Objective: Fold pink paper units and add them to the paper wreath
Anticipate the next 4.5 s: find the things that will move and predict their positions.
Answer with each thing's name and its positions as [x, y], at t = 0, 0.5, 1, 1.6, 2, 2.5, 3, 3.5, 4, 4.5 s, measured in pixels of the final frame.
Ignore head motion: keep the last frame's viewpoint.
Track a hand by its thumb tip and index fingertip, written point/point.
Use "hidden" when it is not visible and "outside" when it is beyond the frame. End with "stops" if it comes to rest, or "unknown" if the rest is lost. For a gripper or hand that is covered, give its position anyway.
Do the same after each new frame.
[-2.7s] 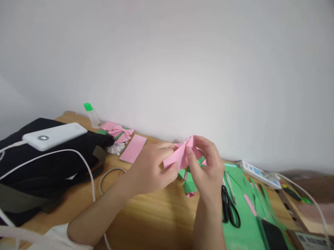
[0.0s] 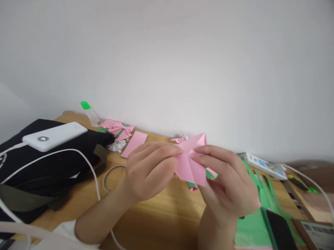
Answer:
pink origami paper unit: [191, 159] [190, 163] [198, 161] [200, 161] [197, 162] [197, 162] [197, 160] [195, 155] [196, 157] [198, 153]
right hand: [201, 160]/[193, 159] [203, 164]/[193, 162] [199, 163]/[199, 155] [193, 164]/[193, 161] [191, 163]/[186, 159] [187, 162]/[185, 157] [187, 161]/[185, 155] [189, 158]/[186, 155] [191, 158]/[190, 153] [195, 159]/[193, 151]

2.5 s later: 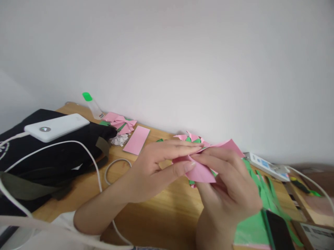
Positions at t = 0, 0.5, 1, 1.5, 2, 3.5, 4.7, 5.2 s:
pink origami paper unit: [206, 162] [205, 159] [204, 154] [205, 156] [206, 153] [198, 151] [201, 152] [201, 154]
left hand: [193, 163]/[210, 150] [191, 160]/[210, 146] [192, 155]/[207, 140] [191, 152]/[204, 144] [196, 156]/[206, 145] [190, 146]/[195, 146] [197, 155]/[203, 150] [191, 149]/[201, 149]
right hand: [194, 161]/[193, 156] [194, 160]/[193, 153] [196, 157]/[194, 153] [199, 157]/[198, 152] [202, 158]/[201, 150] [208, 157]/[212, 144] [203, 156]/[204, 156] [202, 156]/[199, 157]

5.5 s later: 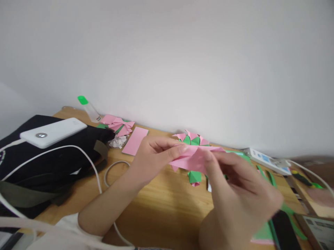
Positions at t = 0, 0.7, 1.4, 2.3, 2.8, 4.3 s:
pink origami paper unit: [194, 158] [193, 167] [199, 175] [185, 163] [172, 171] [182, 151]
left hand: [188, 148]/[190, 151] [189, 153]/[187, 156] [190, 158]/[191, 166] [183, 142]/[177, 147] [184, 143]/[181, 148] [178, 156]/[182, 160]
right hand: [207, 156]/[204, 159] [202, 155]/[197, 155] [197, 162]/[194, 165] [201, 154]/[195, 153] [189, 158]/[187, 142] [201, 150]/[207, 131]

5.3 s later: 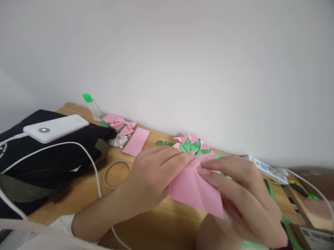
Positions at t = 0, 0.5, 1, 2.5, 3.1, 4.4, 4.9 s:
pink origami paper unit: [196, 183] [193, 182] [192, 178] [189, 160] [190, 157] [193, 161] [193, 160]
left hand: [183, 166]/[196, 159] [185, 167]/[194, 157] [185, 163]/[192, 154] [187, 161]/[198, 159] [189, 160]/[199, 164] [188, 155]/[195, 147] [190, 158]/[199, 154]
right hand: [213, 175]/[199, 173] [209, 176]/[195, 171] [203, 175]/[191, 168] [205, 164]/[198, 157] [203, 160]/[197, 157] [200, 162]/[201, 154] [201, 159]/[200, 157]

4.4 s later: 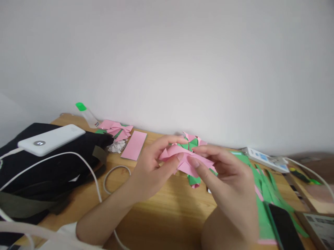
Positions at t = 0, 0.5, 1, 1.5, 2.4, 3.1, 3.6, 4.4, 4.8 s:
left hand: [181, 154]/[188, 145] [183, 156]/[191, 152] [194, 174]/[199, 149] [184, 151]/[194, 147] [184, 152]/[183, 153] [187, 157]/[186, 159] [183, 155]/[184, 156] [183, 154]/[184, 163] [184, 155]/[186, 164]
right hand: [193, 159]/[193, 152] [194, 157]/[192, 155] [198, 154]/[193, 154] [195, 158]/[191, 156] [198, 156]/[198, 146] [199, 158]/[203, 148] [197, 159]/[200, 147] [192, 160]/[197, 144] [192, 161]/[197, 145]

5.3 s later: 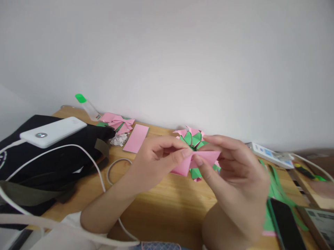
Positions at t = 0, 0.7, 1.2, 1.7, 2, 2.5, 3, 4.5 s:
pink origami paper unit: [193, 160] [193, 159] [195, 157] [198, 156] [201, 157] [202, 158] [196, 163] [193, 166]
left hand: [193, 150]/[197, 161] [189, 149]/[189, 161] [187, 148]/[189, 156] [187, 148]/[188, 157] [184, 145]/[186, 153] [189, 150]/[191, 158] [189, 152]/[193, 164] [187, 146]/[179, 165]
right hand: [197, 157]/[204, 140] [196, 156]/[203, 140] [199, 153]/[204, 139] [200, 150]/[201, 152] [205, 150]/[207, 151] [208, 151]/[212, 154] [196, 159]/[193, 165] [196, 151]/[196, 158]

